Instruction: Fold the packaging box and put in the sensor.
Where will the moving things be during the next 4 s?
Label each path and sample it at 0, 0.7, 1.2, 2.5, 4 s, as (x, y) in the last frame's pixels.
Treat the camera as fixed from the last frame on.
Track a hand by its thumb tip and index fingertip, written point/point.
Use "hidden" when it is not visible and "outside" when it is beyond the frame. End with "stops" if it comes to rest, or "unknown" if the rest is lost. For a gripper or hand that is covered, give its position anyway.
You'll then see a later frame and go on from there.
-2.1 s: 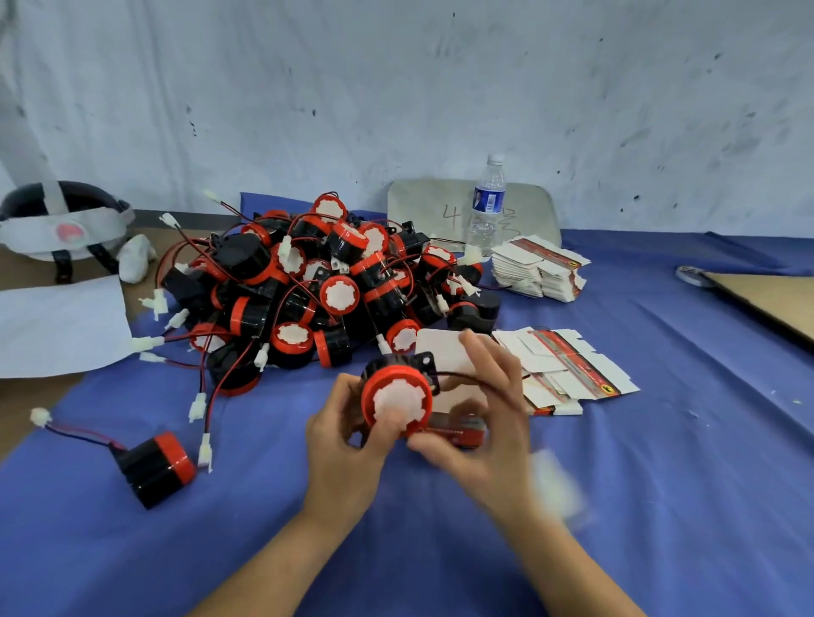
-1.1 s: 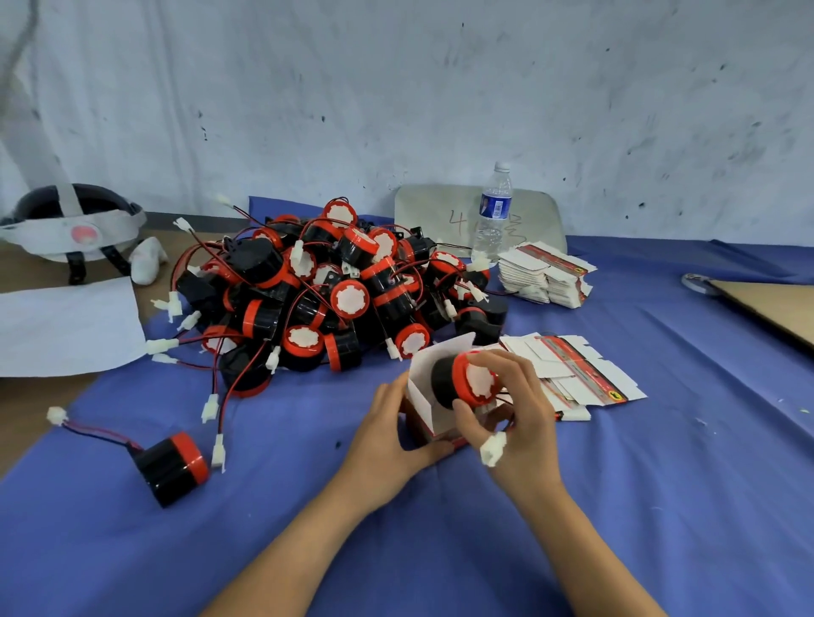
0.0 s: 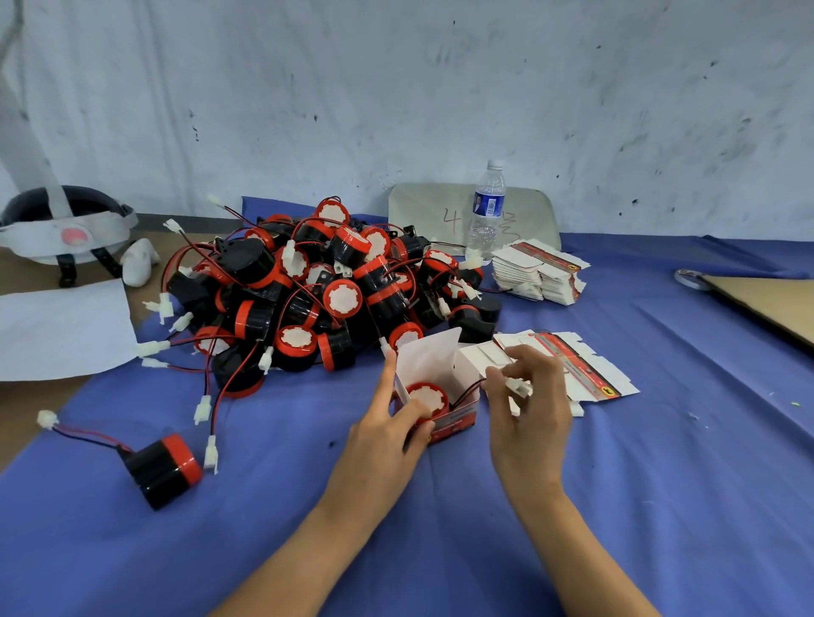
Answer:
red and white packaging box: (440, 405) (445, 408) (437, 410) (438, 413) (450, 418)
left hand: (430, 422)/(428, 422) (441, 431)/(435, 429) (443, 437)/(445, 417) (430, 416)/(427, 368) (449, 453)/(459, 409)
right hand: (495, 369)/(507, 350) (508, 359)/(513, 329) (459, 375)/(466, 370) (455, 398)/(441, 375) (466, 384)/(465, 382)

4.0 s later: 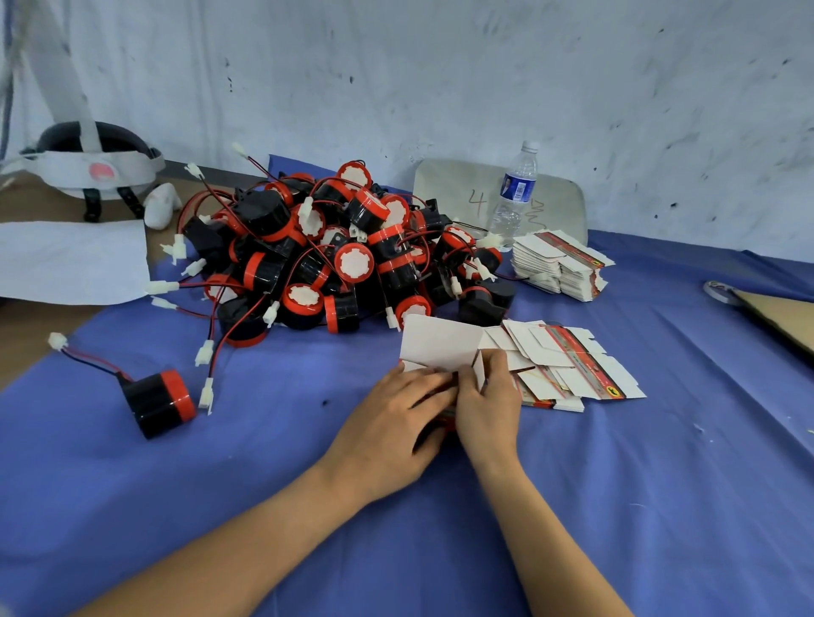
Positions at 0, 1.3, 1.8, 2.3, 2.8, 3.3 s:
red and white packaging box: (443, 388) (443, 399) (433, 394) (418, 386) stops
left hand: (440, 428)/(456, 386) (460, 441)/(449, 413) (445, 418)/(445, 402) (430, 397)/(389, 329) (387, 370)/(405, 360) (402, 369)/(397, 370)
right hand: (466, 363)/(466, 361) (475, 349)/(468, 377) (433, 373)/(431, 363) (421, 388)/(421, 374) (430, 379)/(414, 373) (415, 391)/(404, 372)

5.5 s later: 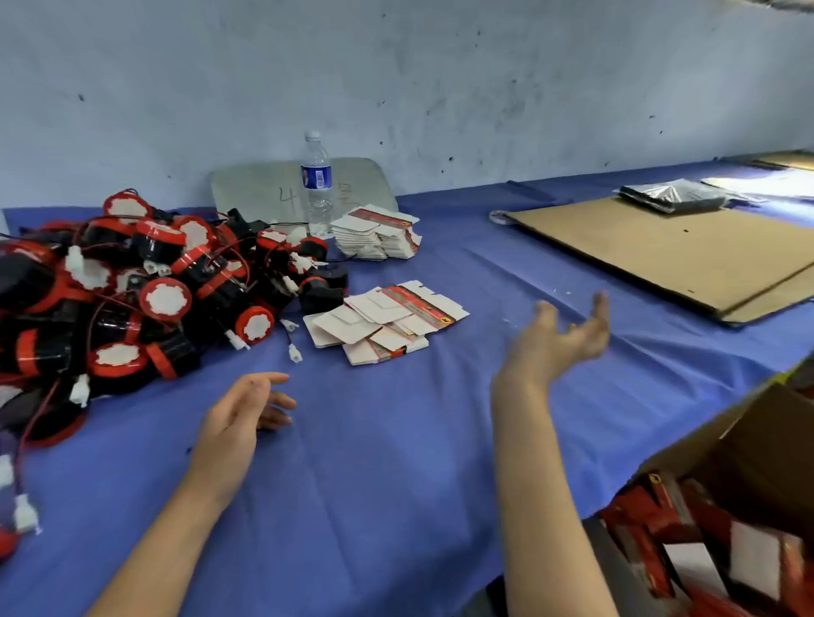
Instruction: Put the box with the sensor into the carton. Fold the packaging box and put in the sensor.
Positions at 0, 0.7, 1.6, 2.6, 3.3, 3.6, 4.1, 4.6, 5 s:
red and white packaging box: (404, 309) (402, 306) (338, 338) (272, 366) (267, 375) (289, 388) (301, 366) (262, 373) (292, 348)
left hand: (261, 379)/(289, 382) (269, 385)/(297, 393) (279, 374)/(239, 336) (266, 388)/(235, 353) (248, 374)/(251, 338) (311, 380)/(198, 324) (293, 385)/(198, 320) (180, 362)/(229, 330) (315, 399)/(304, 401)
right hand: (536, 305)/(594, 290) (434, 339)/(418, 311) (393, 300)/(382, 310) (320, 394)/(313, 308) (295, 407)/(287, 309) (284, 436)/(244, 392) (316, 333)/(305, 322) (305, 388)/(275, 321) (332, 326)/(318, 304)

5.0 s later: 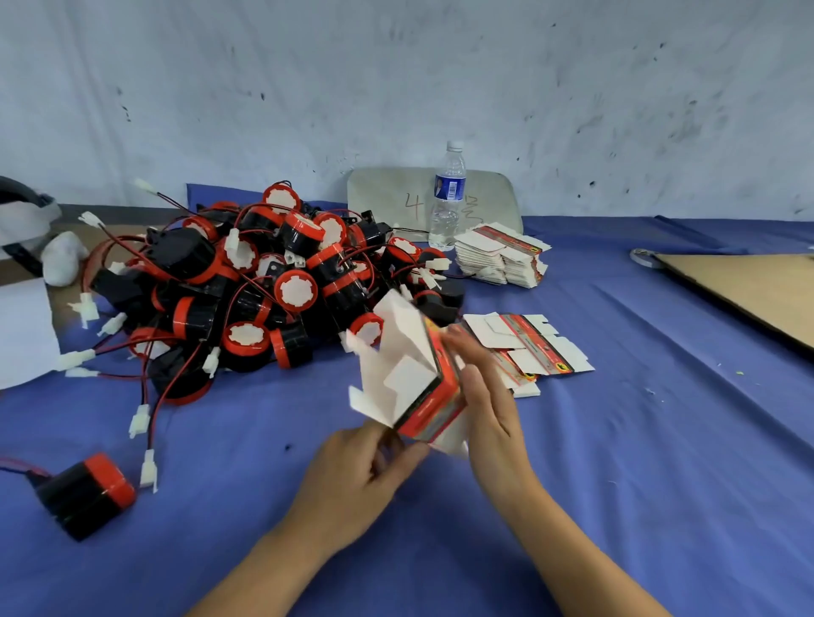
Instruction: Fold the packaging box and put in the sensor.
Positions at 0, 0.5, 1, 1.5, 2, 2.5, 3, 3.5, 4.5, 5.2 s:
red and white packaging box: (413, 378) (405, 389) (402, 390) (410, 393) (412, 406) (382, 417) (379, 423) (398, 401) (418, 418) (394, 412)
left hand: (424, 439)/(409, 435) (390, 408)/(354, 364) (401, 421)/(364, 350) (418, 439)/(369, 361) (390, 417)/(371, 390) (374, 401)/(347, 383) (347, 394)/(335, 359) (368, 396)/(366, 364) (370, 401)/(395, 377) (436, 466)/(352, 329)
right hand: (459, 363)/(447, 333) (413, 395)/(420, 364) (428, 386)/(438, 333) (452, 382)/(440, 344) (458, 400)/(438, 343) (376, 430)/(381, 386) (362, 457)/(374, 394) (388, 418)/(424, 373) (406, 420)/(426, 345) (416, 391)/(426, 383)

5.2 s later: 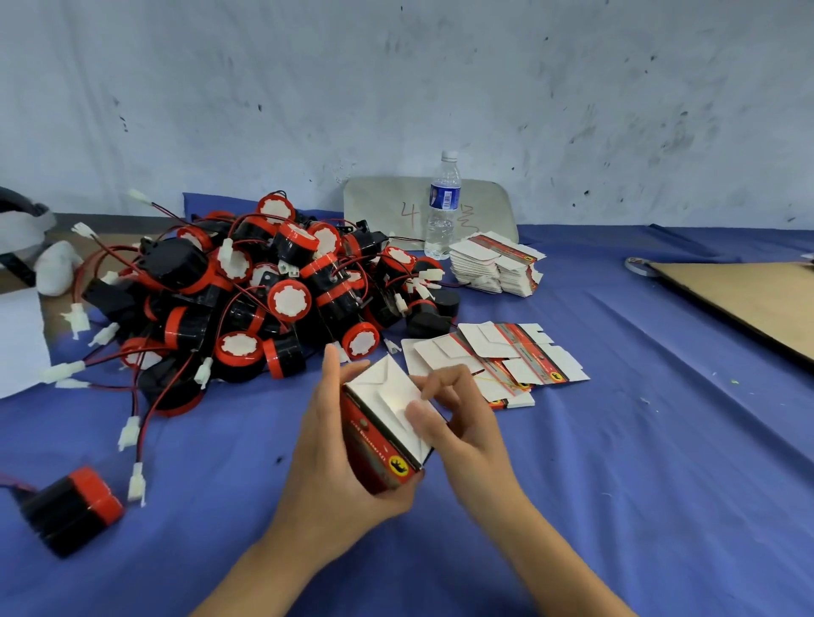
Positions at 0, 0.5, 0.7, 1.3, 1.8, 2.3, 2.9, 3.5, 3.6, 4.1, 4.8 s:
red and white packaging box: (384, 425) (401, 432) (401, 432) (401, 428) (403, 410) (384, 454) (384, 454) (376, 442) (380, 435) (389, 433) (385, 405)
black and red wired sensor: (71, 510) (71, 510) (71, 510) (71, 510) (51, 504) (348, 398) (412, 433) (376, 415) (390, 410) (391, 425) (377, 413)
left hand: (427, 479)/(343, 340) (422, 480)/(386, 364) (423, 477)/(384, 365) (415, 482)/(364, 355) (167, 482)/(120, 426) (414, 394)/(364, 312) (448, 457)/(411, 386) (427, 441)/(363, 331) (431, 447)/(380, 340) (429, 447)/(401, 354) (416, 424)/(395, 414)
right hand: (406, 403)/(417, 395) (403, 415)/(389, 371) (402, 410)/(398, 356) (428, 428)/(417, 345) (398, 465)/(357, 390) (425, 414)/(434, 341) (514, 363)/(531, 321) (396, 422)/(408, 386) (387, 429)/(405, 398) (398, 443)/(389, 410) (433, 408)/(402, 381)

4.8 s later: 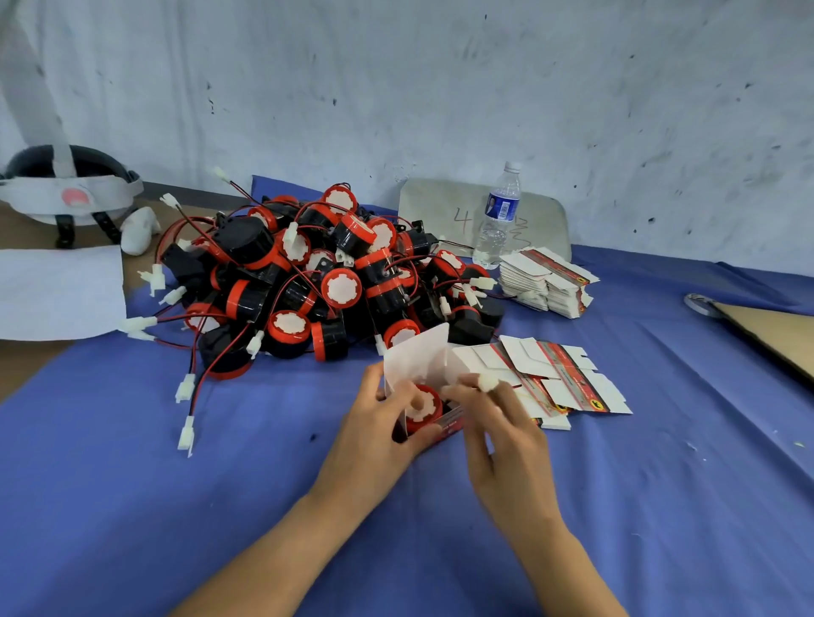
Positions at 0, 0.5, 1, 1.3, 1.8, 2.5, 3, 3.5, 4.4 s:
red and white packaging box: (424, 402) (453, 421) (445, 421) (447, 423) (443, 410) (437, 412) (449, 414) (455, 432) (449, 428)
black and red wired sensor: (422, 407) (439, 426) (440, 428) (441, 431) (434, 424) (424, 409) hidden hidden hidden
left hand: (450, 427)/(430, 413) (468, 451)/(451, 372) (475, 454)/(456, 370) (477, 456)/(459, 371) (457, 440)/(415, 345) (429, 421)/(417, 371) (430, 430)/(445, 404) (470, 459)/(473, 417) (416, 411)/(429, 400)
right hand: (470, 413)/(443, 382) (500, 390)/(512, 378) (474, 406)/(468, 394) (468, 415)/(464, 407) (455, 411)/(436, 424) (458, 400)/(451, 386) (472, 408)/(495, 336) (441, 409)/(440, 396) (441, 423)/(436, 396)

